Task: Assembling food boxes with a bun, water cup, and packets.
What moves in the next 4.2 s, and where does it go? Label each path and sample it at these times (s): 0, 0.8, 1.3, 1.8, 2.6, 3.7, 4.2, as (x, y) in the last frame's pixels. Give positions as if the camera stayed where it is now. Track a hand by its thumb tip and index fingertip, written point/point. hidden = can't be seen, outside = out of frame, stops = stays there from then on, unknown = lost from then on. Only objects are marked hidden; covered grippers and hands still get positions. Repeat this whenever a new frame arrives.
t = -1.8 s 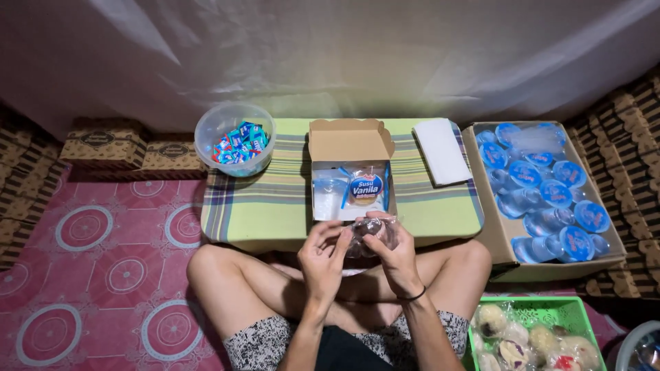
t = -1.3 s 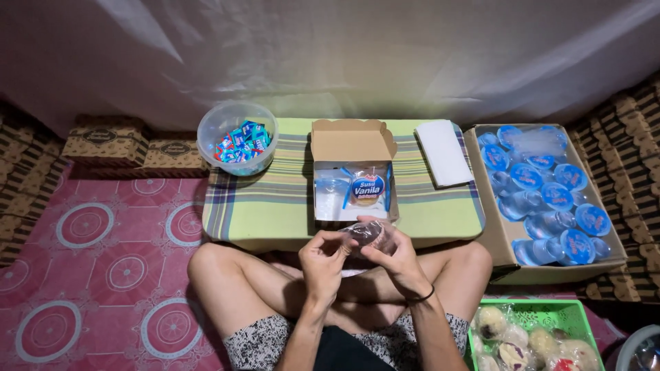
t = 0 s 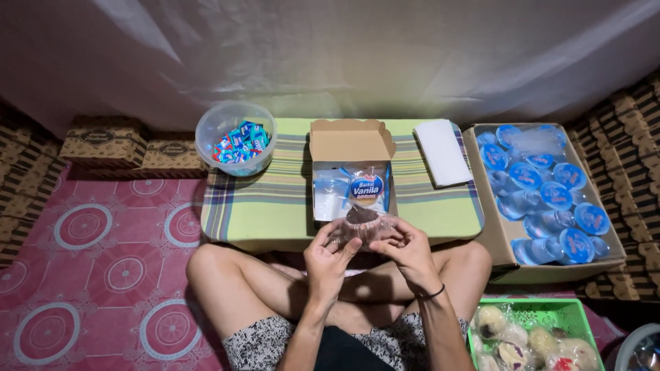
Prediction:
left hand: (362, 240)/(344, 217) (370, 243)/(349, 217) (377, 244)/(351, 215) (377, 251)/(357, 220) (343, 221)/(346, 224) (343, 218)/(342, 209) (362, 227)/(354, 199)
right hand: (371, 246)/(378, 218) (372, 241)/(379, 230) (370, 244)/(379, 231) (382, 224)/(376, 221) (385, 223)/(378, 222) (379, 229)/(377, 212) (382, 237)/(383, 208)

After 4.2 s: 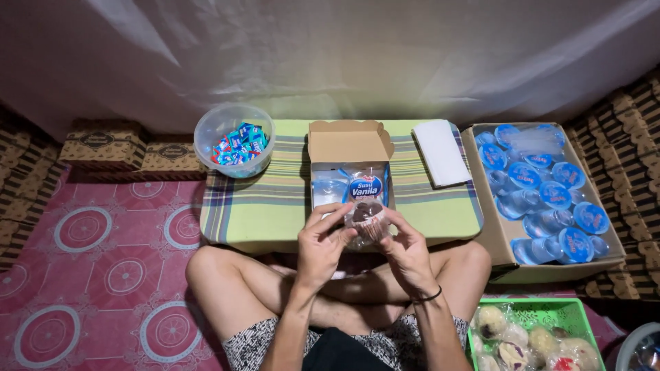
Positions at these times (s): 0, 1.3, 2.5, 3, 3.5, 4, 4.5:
small red and blue candy packet: hidden hidden hidden hidden hidden (301, 183) (353, 241)
left hand: (359, 228)/(351, 201) (350, 212)/(353, 196) (216, 142)/(214, 142) (218, 136)/(219, 141) (216, 132)/(215, 134) (308, 192)/(298, 178) (360, 254)/(351, 230)
right hand: (380, 238)/(381, 209) (384, 213)/(379, 198) (397, 193)/(394, 185) (398, 194)/(394, 189) (400, 194)/(395, 190) (410, 188)/(405, 181) (368, 241)/(366, 232)

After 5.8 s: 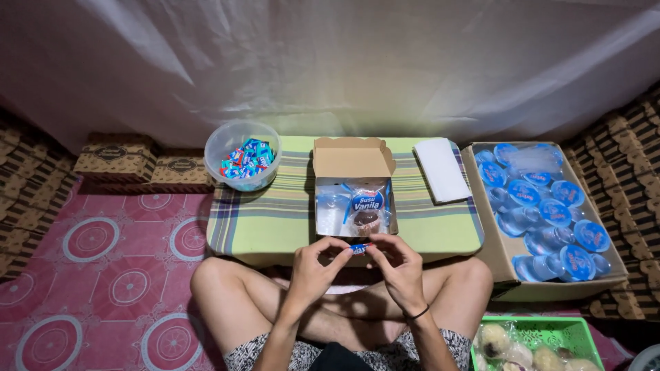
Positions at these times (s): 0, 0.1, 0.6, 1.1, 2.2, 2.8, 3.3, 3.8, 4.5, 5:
small red and blue candy packet: (358, 248) (358, 248) (333, 203) (334, 185) hidden hidden hidden hidden hidden hidden
left hand: (350, 253)/(349, 249) (349, 253)/(347, 243) (324, 203)/(325, 203) (328, 184)/(326, 185) (317, 177)/(314, 165) (310, 191)/(313, 174) (314, 203)/(315, 187) (310, 228)/(322, 205) (337, 235)/(339, 220) (342, 236)/(342, 226)
right hand: (369, 252)/(370, 237) (369, 252)/(369, 240) (412, 215)/(410, 209) (399, 219)/(398, 212) (400, 171)/(398, 163) (402, 195)/(403, 179) (402, 207)/(394, 179) (404, 226)/(397, 197) (392, 231)/(381, 218) (382, 233)/(376, 225)

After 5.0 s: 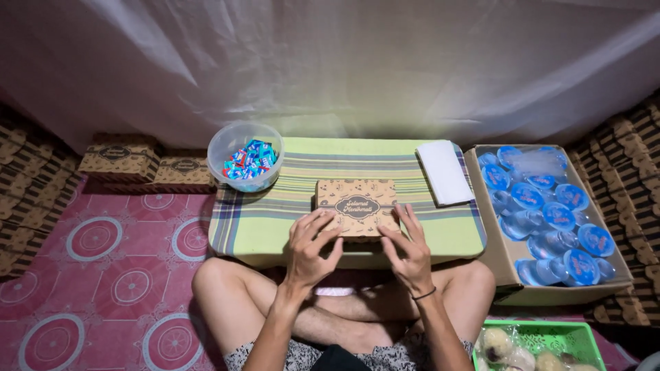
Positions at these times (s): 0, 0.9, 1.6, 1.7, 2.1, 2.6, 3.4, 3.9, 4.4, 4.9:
left hand: (343, 240)/(343, 230) (350, 237)/(352, 229) (341, 234)/(311, 200) (334, 210)/(300, 183) (323, 205)/(313, 182) (340, 181)/(341, 186) (353, 180)/(354, 184) (349, 179)/(350, 187) (331, 176)/(333, 183) (340, 225)/(341, 217)
right hand: (383, 238)/(377, 229) (373, 237)/(375, 225) (400, 224)/(406, 206) (401, 207)/(407, 190) (380, 204)/(392, 180) (374, 184)/(371, 183) (364, 184)/(361, 183) (363, 184)/(361, 183) (375, 181)/(373, 180) (375, 221)/(377, 208)

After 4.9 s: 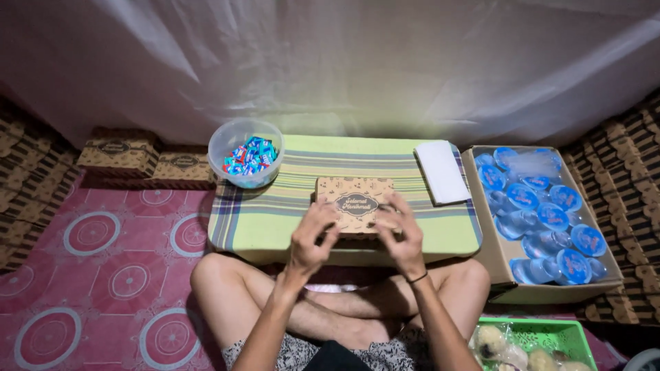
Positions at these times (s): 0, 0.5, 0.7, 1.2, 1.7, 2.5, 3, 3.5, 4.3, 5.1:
brown patterned cardboard snack box: (356, 206) (354, 210) (354, 210) (354, 211) (352, 212) (355, 211) (332, 233) (150, 245) (135, 149) (142, 118)
left hand: (340, 226)/(341, 218) (350, 240)/(349, 233) (335, 237)/(336, 229) (333, 238)/(314, 217) (322, 210)/(303, 196) (325, 224)/(317, 214) (318, 265)/(284, 251) (185, 282)/(163, 272) (165, 182)/(158, 201) (204, 176)/(153, 175)
right hand: (375, 222)/(376, 209) (365, 237)/(369, 223) (389, 242)/(397, 229) (391, 241)/(397, 230) (399, 219)/(401, 206) (387, 214)/(389, 208) (378, 239)/(384, 221) (339, 233)/(342, 214) (355, 214)/(361, 200) (356, 213)/(362, 202)

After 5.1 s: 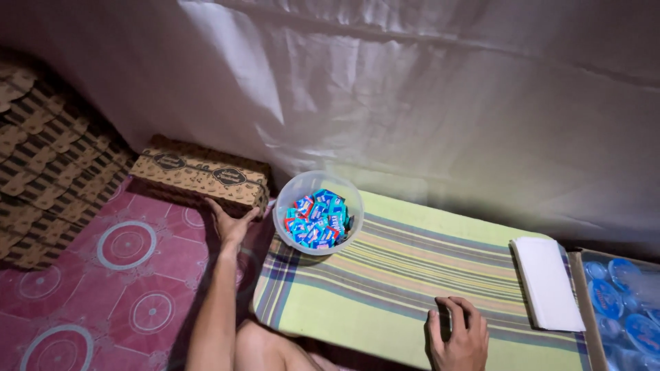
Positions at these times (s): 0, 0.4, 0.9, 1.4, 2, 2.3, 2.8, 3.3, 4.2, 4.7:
brown patterned cardboard snack box: (230, 181) (336, 222) stops
left hand: (257, 211)/(205, 198) (260, 213)/(225, 195) (384, 298)/(382, 292) (450, 316)/(449, 289) (432, 303)/(431, 270) (410, 299)/(408, 267) (394, 303)/(394, 272) (403, 312)/(400, 278) (387, 331)/(395, 278) (395, 333)/(385, 285)
right hand: (431, 315)/(440, 302) (440, 324)/(451, 309) (477, 318)/(485, 306) (476, 321)/(477, 308) outside outside outside outside (473, 338)/(479, 313) (487, 334)/(493, 304)

